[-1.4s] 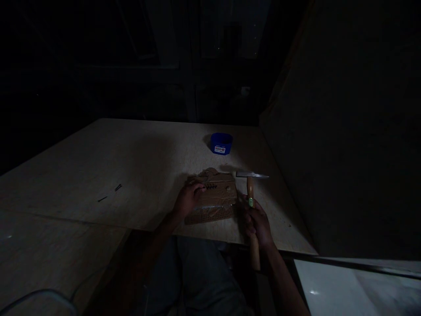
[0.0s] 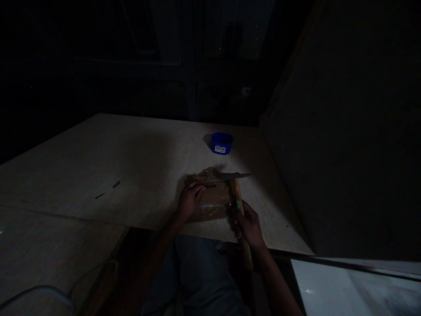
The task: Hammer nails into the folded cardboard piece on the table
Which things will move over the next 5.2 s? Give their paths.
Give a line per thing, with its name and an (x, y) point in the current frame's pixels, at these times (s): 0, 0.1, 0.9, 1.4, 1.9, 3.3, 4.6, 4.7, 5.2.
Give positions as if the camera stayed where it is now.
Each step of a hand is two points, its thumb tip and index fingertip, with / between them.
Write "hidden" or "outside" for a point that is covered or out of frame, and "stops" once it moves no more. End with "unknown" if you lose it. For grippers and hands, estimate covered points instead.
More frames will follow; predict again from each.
wooden-handled hammer: (240, 207) (240, 207) (238, 207) (240, 211) (228, 209) hidden (241, 201) stops
right hand: (234, 208)/(232, 207) (233, 208)/(232, 208) (232, 208)/(231, 207) (235, 216)/(232, 206) (224, 214)/(216, 204) unknown

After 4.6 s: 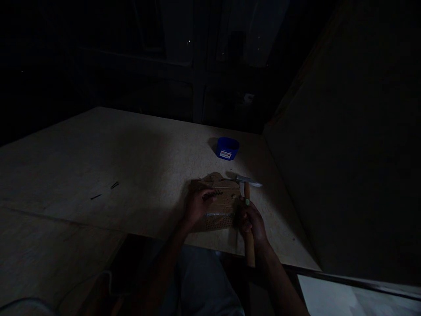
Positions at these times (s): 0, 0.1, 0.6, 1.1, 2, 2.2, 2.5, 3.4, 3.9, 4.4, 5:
dark metal nail: (95, 197) (95, 197) (95, 197) (95, 197) (91, 197) (110, 192) (171, 195) (206, 190) stops
left hand: (215, 197)/(216, 192) (214, 197)/(215, 193) (212, 195)/(215, 194) (200, 194)/(202, 186) (92, 200)/(99, 197) (111, 194)/(116, 193) (168, 194)/(171, 191) (207, 192)/(208, 188) stops

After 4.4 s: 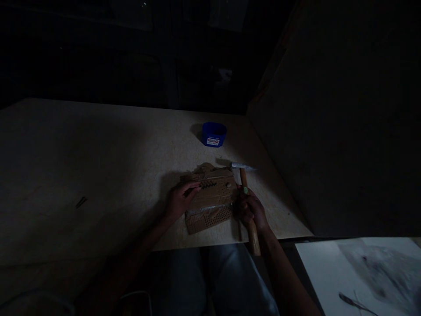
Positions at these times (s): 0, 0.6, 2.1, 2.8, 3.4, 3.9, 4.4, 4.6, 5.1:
wooden-handled hammer: (247, 198) (247, 198) (227, 212) (230, 210) (233, 188) (234, 190) (236, 190) (237, 190) (240, 189)
left hand: (199, 187)/(200, 185) (199, 188)/(200, 186) (199, 191)/(198, 184) (199, 191)/(199, 185) (208, 189)/(207, 187) (206, 188)/(207, 189) (208, 189)/(208, 186) (208, 190)/(208, 186) (203, 192)/(202, 181)
right hand: (241, 196)/(239, 188) (240, 195)/(239, 189) (222, 218)/(213, 204) (224, 215)/(216, 203) (229, 182)/(228, 188) (229, 184)/(226, 187) (231, 184)/(228, 186) (232, 185)/(230, 184) (236, 185)/(233, 179)

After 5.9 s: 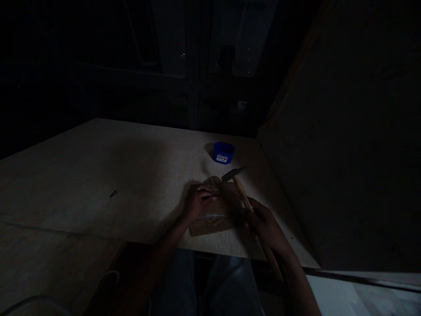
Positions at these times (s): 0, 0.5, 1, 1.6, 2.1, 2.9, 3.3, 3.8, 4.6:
wooden-handled hammer: (249, 209) (237, 213) (237, 213) (236, 219) (243, 218) (245, 214) (249, 215) stops
left hand: (215, 198)/(214, 197) (215, 197)/(212, 195) (214, 198)/(213, 195) (214, 198)/(212, 198) (215, 198)/(213, 197) (215, 199)/(214, 195) (192, 193)/(191, 186) (121, 199)/(118, 194) (110, 196)/(114, 197)
right hand: (240, 210)/(236, 198) (234, 219)/(226, 208) (233, 219)/(225, 208) (232, 220)/(224, 212) (239, 220)/(233, 210) (239, 210)/(237, 207) (244, 210)/(240, 204) stops

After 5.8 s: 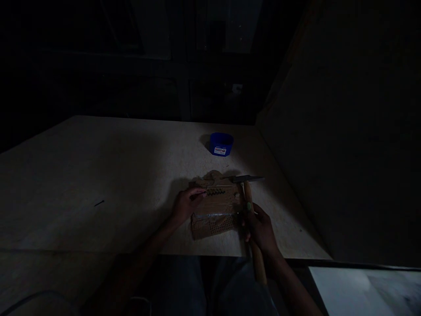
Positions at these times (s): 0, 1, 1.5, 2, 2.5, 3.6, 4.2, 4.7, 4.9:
wooden-handled hammer: (251, 214) (249, 210) (242, 222) (241, 221) (232, 219) (230, 222) (241, 216) (243, 208) (245, 209)
left hand: (205, 194)/(206, 191) (205, 195)/(207, 191) (205, 196)/(207, 191) (205, 196)/(205, 189) (205, 197)/(205, 190) (204, 199)/(205, 192) (205, 198)/(206, 189) (201, 199)/(202, 186) (194, 199)/(198, 186)
right hand: (243, 208)/(242, 211) (242, 205)/(241, 203) (235, 225)/(229, 216) (232, 222)/(227, 213) (226, 223)/(219, 212) (225, 226)/(216, 212) (232, 216)/(230, 207) (236, 203)/(237, 207) (238, 205)/(238, 205)

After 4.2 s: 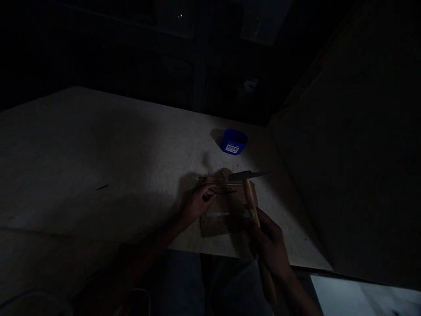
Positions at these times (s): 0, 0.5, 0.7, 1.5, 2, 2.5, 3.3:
dark metal nail: (102, 188) (102, 188) (102, 188) (99, 190) (100, 181) (161, 179) (215, 191)
left hand: (214, 195)/(216, 186) (211, 196)/(214, 183) (204, 195)/(211, 182) (99, 194)/(98, 188) (100, 184)/(100, 184) (160, 181)/(160, 176) (215, 192)/(211, 189)
right hand: (247, 219)/(242, 209) (250, 205)/(249, 209) (252, 207)/(249, 207) (253, 211)/(248, 209) (253, 212)/(248, 209) (254, 211)/(248, 205) (249, 213)/(244, 206)

